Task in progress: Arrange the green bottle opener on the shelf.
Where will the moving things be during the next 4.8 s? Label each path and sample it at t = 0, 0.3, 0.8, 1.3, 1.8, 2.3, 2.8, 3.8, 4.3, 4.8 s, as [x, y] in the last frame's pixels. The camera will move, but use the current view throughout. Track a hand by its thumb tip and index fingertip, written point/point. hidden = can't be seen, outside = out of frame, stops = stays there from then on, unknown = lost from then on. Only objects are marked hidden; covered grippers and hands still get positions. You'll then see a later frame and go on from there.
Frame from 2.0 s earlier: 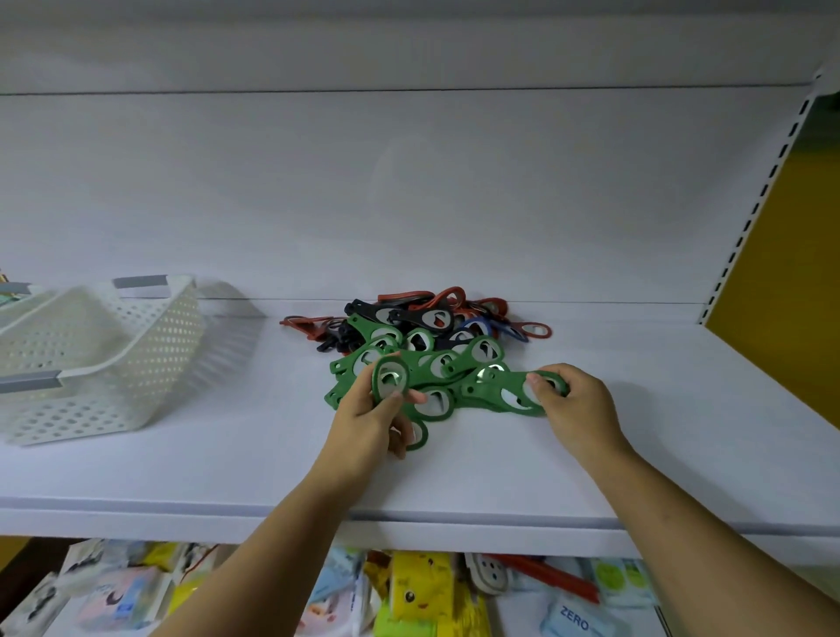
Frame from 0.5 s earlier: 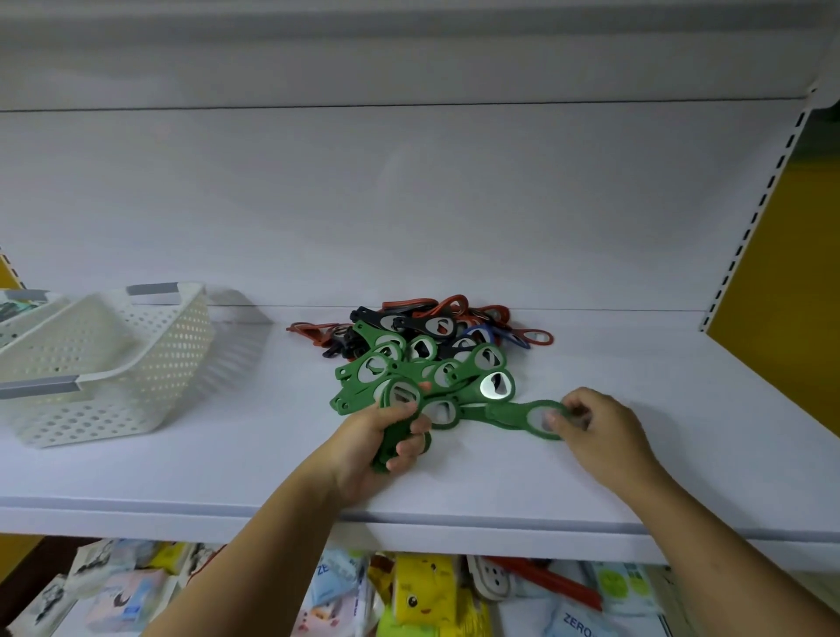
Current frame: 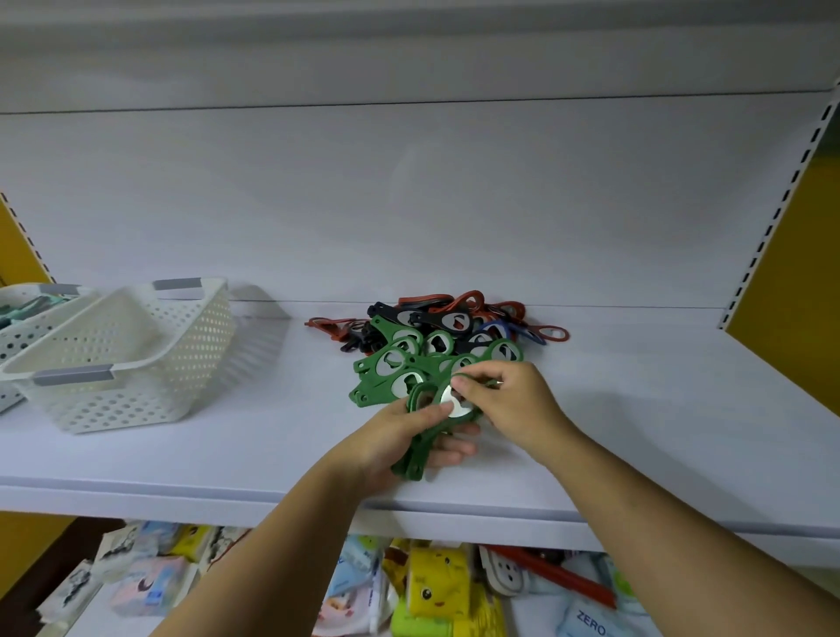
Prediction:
stack of green bottle openers: [419, 431] [415, 426] [411, 423] [417, 430] [413, 426] [531, 403] [569, 423] [736, 366] [737, 337] [722, 337]
left hand: [457, 404]/[470, 410] [445, 424]/[453, 402] [435, 406]/[442, 372] [438, 386]/[453, 395] [442, 410]/[437, 373] [567, 401]/[551, 364] [583, 448]/[590, 381] [665, 425]/[658, 391] [672, 421]/[670, 389] [667, 424]/[669, 392]
right hand: [452, 377]/[447, 373] [516, 382]/[521, 373] [541, 406]/[554, 402] [502, 371]/[498, 364] [459, 385]/[461, 389] [519, 455]/[527, 455] [549, 470]/[583, 474] [729, 394]/[774, 389] [736, 358]/[760, 350] [705, 344]/[742, 339]

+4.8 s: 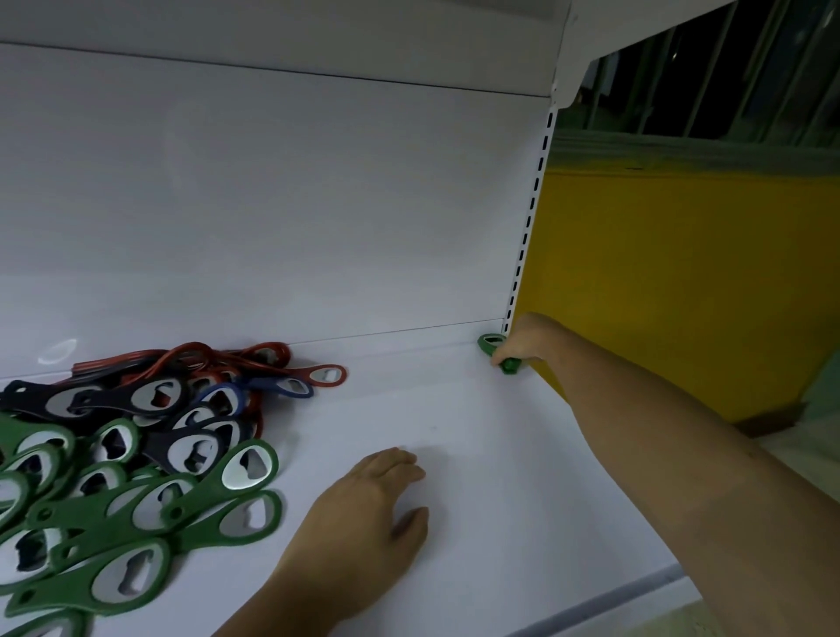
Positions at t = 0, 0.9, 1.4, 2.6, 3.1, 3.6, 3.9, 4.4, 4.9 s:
stack of green bottle openers: [46, 625] [54, 623] [58, 622] [72, 584] [76, 591] [59, 588] [44, 598] [50, 625] [59, 609]
left hand: [431, 497]/[437, 446] [86, 572]/[122, 567] outside/[46, 578] [24, 543]/[100, 516] [15, 532]/[107, 520] [36, 595]/[83, 517] outside/[60, 516] [24, 577]/[112, 550] [59, 621]/[112, 536]
right hand: [487, 362]/[515, 353] [195, 487]/[204, 481] [167, 533]/[183, 555] [268, 448]/[280, 462] [209, 469]/[197, 464] [250, 487]/[276, 470] [243, 496]/[267, 490] [115, 552]/[100, 559] [171, 511]/[188, 542]

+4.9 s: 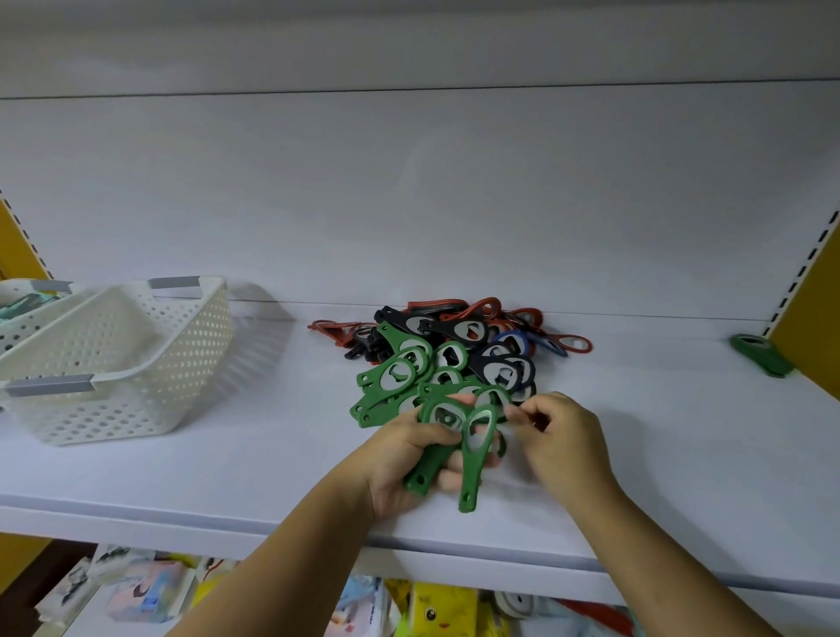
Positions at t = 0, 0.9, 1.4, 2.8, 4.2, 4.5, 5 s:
stack of green bottle openers: [437, 444] [438, 455] [450, 456] [494, 429] [492, 447] [504, 456] [605, 461]
left hand: [467, 443]/[490, 404] [455, 390]/[491, 419] [482, 463]/[500, 421] [511, 462]/[501, 374] [508, 473]/[506, 379] [517, 465]/[525, 410] [581, 449]/[588, 396]
right hand: [506, 404]/[520, 426] [525, 390]/[524, 379] [482, 423]/[477, 386] [448, 484]/[442, 454] [470, 488]/[500, 484] [482, 495]/[510, 494] [567, 492]/[576, 490]

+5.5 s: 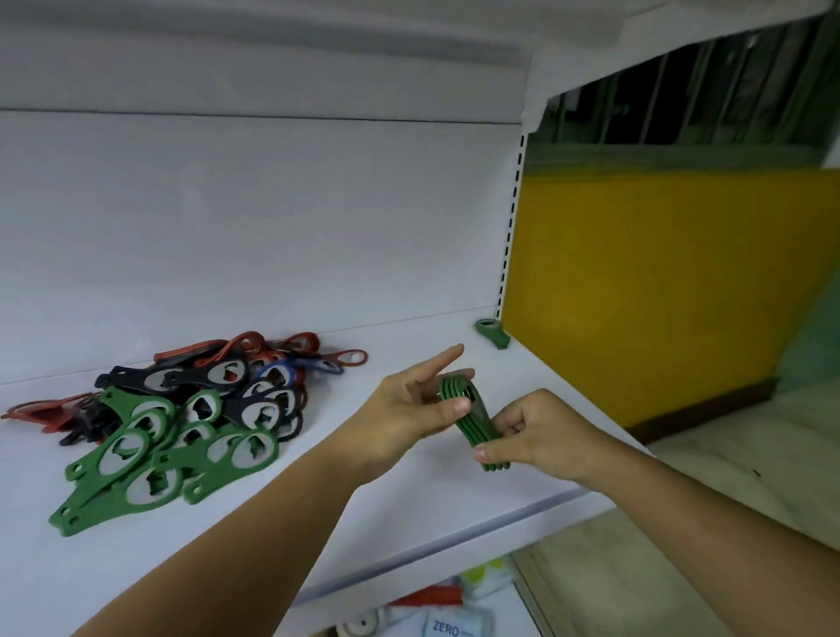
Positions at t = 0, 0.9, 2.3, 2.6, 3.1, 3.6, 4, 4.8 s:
stack of green bottle openers: [474, 420] [527, 351] [396, 427] stops
stack of green bottle openers: [234, 464] [234, 464] [239, 459] [206, 475] [86, 491] [87, 497] [139, 486] [72, 496]
left hand: [469, 402]/[468, 352] [439, 412]/[444, 388] [142, 493]/[157, 487] [170, 501]/[174, 471] [100, 490]/[126, 466] [101, 489]/[124, 462] [154, 500]/[165, 479] [91, 489]/[108, 461]
right hand: [470, 455]/[497, 466] [530, 381]/[548, 365] [274, 437]/[285, 445] [258, 440]/[256, 449] [252, 434]/[274, 460] [246, 420]/[250, 448] [208, 451]/[198, 463] [232, 420]/[232, 444]

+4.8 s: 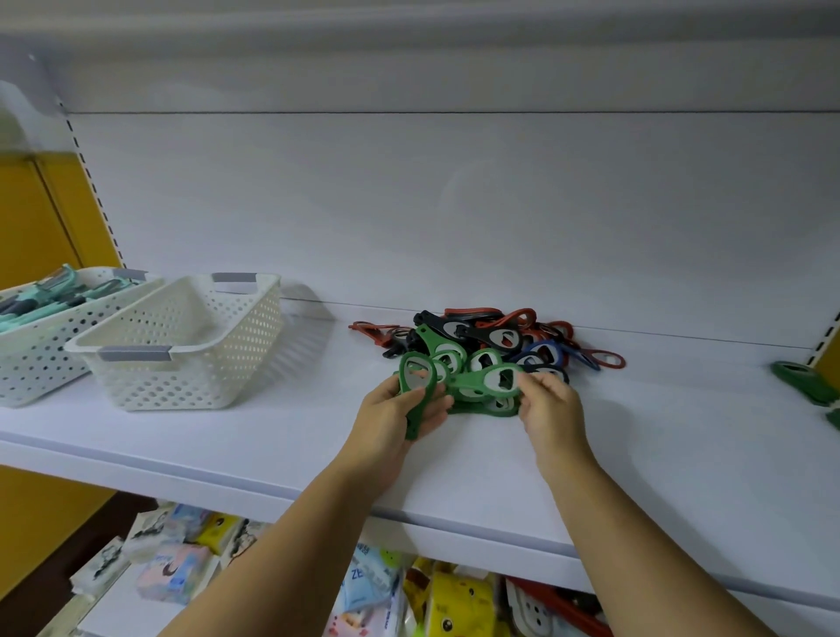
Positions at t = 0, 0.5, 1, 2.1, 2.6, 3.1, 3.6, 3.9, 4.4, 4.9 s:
stack of green bottle openers: [416, 390] [423, 414] [420, 403] [440, 398] [415, 396] [416, 405] [421, 408] [451, 406] [680, 441] [704, 457]
left hand: [422, 390]/[436, 375] [419, 370]/[461, 385] [430, 397]/[438, 378] [445, 400]/[458, 381] [426, 421]/[440, 355] [447, 375]/[452, 377] [449, 400]/[450, 367] [465, 388]/[460, 370] [658, 479]/[681, 403] [690, 482]/[710, 424]
right hand: [517, 376]/[521, 396] [499, 382]/[503, 398] [495, 378]/[489, 390] [505, 382]/[499, 380] [502, 384]/[500, 407] [482, 393]/[477, 399] [470, 396]/[471, 399] [447, 461]/[457, 466] [622, 490]/[667, 506] [645, 511]/[678, 516]

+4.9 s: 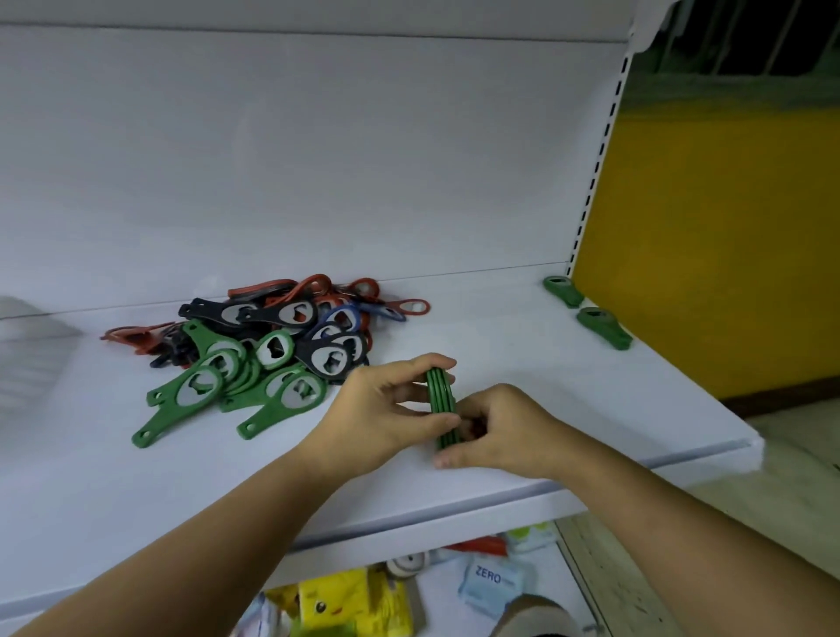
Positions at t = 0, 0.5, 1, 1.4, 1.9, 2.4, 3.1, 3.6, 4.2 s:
stack of green bottle openers: [444, 407] [547, 413] [691, 392] [674, 386] [655, 391] hidden hidden hidden hidden
stack of green bottle openers: [181, 403] [181, 403] [181, 403] [181, 403] [181, 403] [187, 396] [133, 400] [125, 401] [169, 402]
left hand: [457, 422]/[463, 364] [534, 419]/[539, 346] [492, 397]/[501, 375] [480, 391]/[499, 378] [400, 407]/[425, 408] [203, 410]/[164, 369] [115, 408]/[138, 399] [114, 402]/[137, 370] [166, 401]/[178, 378]
right hand: [430, 459]/[461, 450] [520, 451]/[539, 456] [675, 418]/[716, 389] [647, 395]/[696, 380] [428, 387]/[428, 396] [238, 344]/[241, 358] [223, 385]/[210, 369] [239, 316]/[223, 321] [207, 381]/[199, 379]

